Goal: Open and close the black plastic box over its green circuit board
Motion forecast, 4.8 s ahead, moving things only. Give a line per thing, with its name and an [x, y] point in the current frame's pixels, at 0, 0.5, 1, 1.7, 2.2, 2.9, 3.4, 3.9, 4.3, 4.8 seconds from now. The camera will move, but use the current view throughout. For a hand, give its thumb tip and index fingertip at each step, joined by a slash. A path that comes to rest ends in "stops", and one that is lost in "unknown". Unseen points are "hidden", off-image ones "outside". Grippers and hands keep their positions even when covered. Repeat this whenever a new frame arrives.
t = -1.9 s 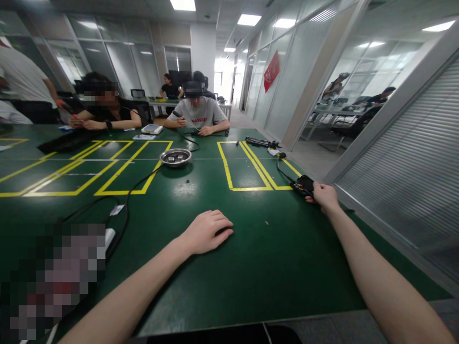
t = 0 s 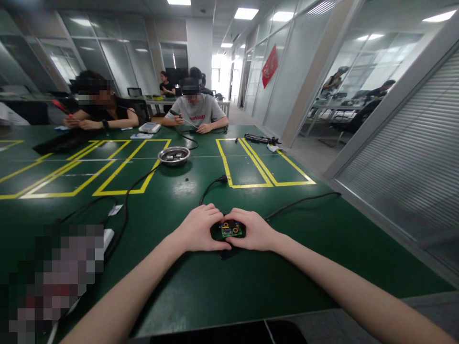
black plastic box base: [229, 251] [231, 245] [231, 248] [227, 240] stops
black plastic box lid: [245, 198] [226, 210] [228, 207] [221, 210] stops
green circuit board with black power cord: [230, 229] [231, 226] [228, 221] [224, 224] [223, 223] [225, 231] [227, 236] stops
left hand: [230, 247]/[220, 231] [229, 241]/[229, 219] [227, 255]/[229, 210] [225, 233]/[221, 221] [225, 229]/[221, 214] [213, 214]/[199, 228] [217, 219]/[202, 237] [216, 218]/[203, 235] [218, 218]/[205, 235] [218, 216]/[209, 233]
right hand: [227, 241]/[223, 227] [240, 227]/[249, 230] [235, 222]/[238, 224] [231, 224]/[236, 225] [232, 223]/[235, 222] [239, 221]/[236, 227] [238, 225]/[236, 230] [237, 228]/[235, 231] [236, 227]/[234, 230] [241, 229]/[239, 233]

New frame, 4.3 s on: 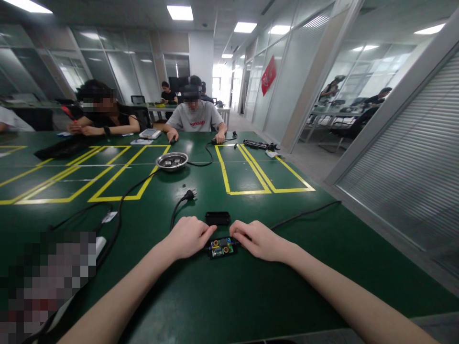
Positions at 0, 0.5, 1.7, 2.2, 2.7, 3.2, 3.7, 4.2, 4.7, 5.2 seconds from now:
black plastic box lid: [217, 218] [217, 218] [218, 218] [218, 217] [219, 224] [223, 229] [223, 234] [223, 245] stops
left hand: [216, 226]/[203, 244] [216, 224]/[207, 242] [213, 221]/[206, 232] [208, 217]/[201, 227] [210, 224]/[207, 222] [212, 235]/[213, 224] [213, 241]/[209, 232] [209, 247]/[212, 235] [221, 245]/[216, 240] [232, 247]/[221, 241]
right hand: [235, 236]/[232, 239] [240, 238]/[238, 243] [237, 231]/[231, 227] [235, 227]/[228, 219] [232, 228]/[229, 230] [236, 236]/[226, 222] [233, 231]/[228, 226] [234, 250]/[229, 239] [234, 256]/[229, 243] [233, 260]/[224, 239]

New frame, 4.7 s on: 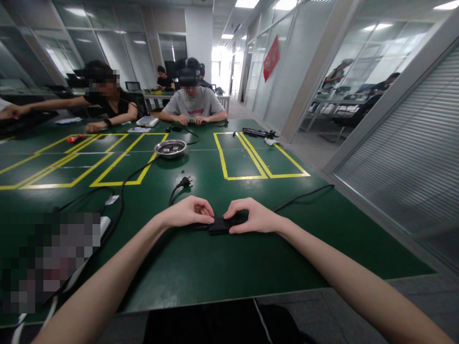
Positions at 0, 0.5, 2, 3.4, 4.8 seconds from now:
black plastic box base: [219, 229] [222, 228] [225, 212] [228, 213] [292, 159]
black plastic box lid: [219, 224] [222, 222] [225, 208] [227, 209] [292, 155]
left hand: [217, 224]/[213, 220] [228, 226]/[218, 221] [224, 217]/[217, 207] [223, 219]/[223, 204] [225, 216]/[233, 215]
right hand: [229, 234]/[225, 223] [228, 237]/[221, 219] [228, 218]/[233, 212] [230, 220]/[225, 208] [285, 162]/[291, 163]

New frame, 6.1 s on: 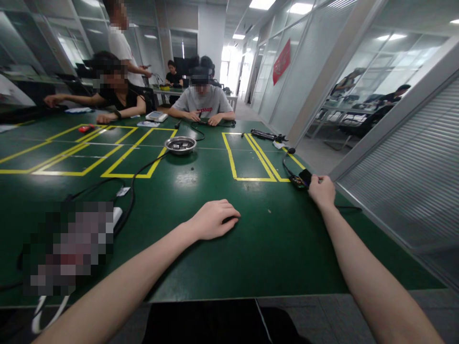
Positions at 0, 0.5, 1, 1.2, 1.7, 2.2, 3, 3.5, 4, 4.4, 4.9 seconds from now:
black plastic box base: [304, 182] [299, 182] [294, 183] [293, 183] [231, 240] [231, 237] [230, 233] [230, 233] [230, 233] [229, 228] [229, 226]
black plastic box lid: [306, 176] [299, 177] [293, 178] [291, 178] [266, 188] [230, 203] [227, 198] stops
green circuit board with black power cord: [299, 183] [299, 182] [298, 181] [298, 180] [235, 222] [239, 210] [230, 213] [230, 213] [225, 213] stops
left hand: [237, 220]/[240, 221] [237, 220]/[239, 221] [236, 219]/[238, 222] [236, 220]/[237, 222] [236, 232]/[235, 216] [232, 232]/[236, 201] [233, 227]/[226, 215] [233, 221]/[222, 215] [225, 219]/[219, 211] stops

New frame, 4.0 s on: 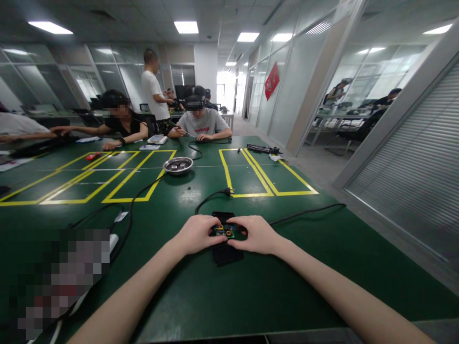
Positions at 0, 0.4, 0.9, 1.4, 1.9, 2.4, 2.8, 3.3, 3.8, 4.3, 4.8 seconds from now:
black plastic box base: [227, 253] [228, 250] [227, 248] [227, 248] [231, 250] [230, 240] stops
green circuit board with black power cord: [225, 232] [225, 230] [225, 231] [226, 230] [231, 240] [228, 235] stops
left hand: [225, 239]/[218, 231] [221, 236]/[217, 229] [222, 237]/[217, 230] [223, 236]/[218, 229] [216, 242]/[215, 242] [220, 238]/[214, 238] [219, 237]/[214, 238] [218, 235]/[210, 241] [216, 234]/[208, 236] [214, 231]/[210, 234] [217, 221]/[217, 215]
right hand: [230, 242]/[225, 224] [228, 243]/[225, 224] [235, 242]/[229, 223] [233, 241]/[228, 220] [246, 232]/[252, 240] [240, 231]/[242, 237] [242, 233]/[243, 235] [241, 233]/[243, 237] [244, 238]/[244, 241] [244, 235]/[244, 240] [235, 220]/[234, 215]

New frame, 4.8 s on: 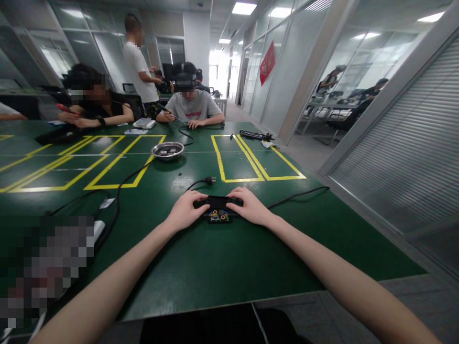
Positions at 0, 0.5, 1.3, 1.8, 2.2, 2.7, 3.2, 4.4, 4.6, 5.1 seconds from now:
black plastic box lid: [217, 203] [218, 206] [221, 216] [222, 215] [224, 214] [222, 211] [220, 214] [222, 207] [223, 208] [219, 210]
left hand: [208, 205]/[209, 200] [208, 211]/[206, 206] [212, 230]/[218, 213] [211, 227]/[219, 213] [212, 224]/[217, 213] [219, 220]/[215, 215] [223, 224]/[216, 217] [220, 216]/[218, 208] [219, 217]/[218, 210] [221, 215]/[218, 214]
right hand: [227, 205]/[225, 200] [228, 207]/[221, 202] [229, 224]/[226, 218] [231, 226]/[224, 216] [229, 229]/[219, 212] [226, 221]/[220, 212] [225, 222]/[220, 211] [226, 216]/[223, 208] [225, 217]/[222, 208] [225, 227]/[212, 205]

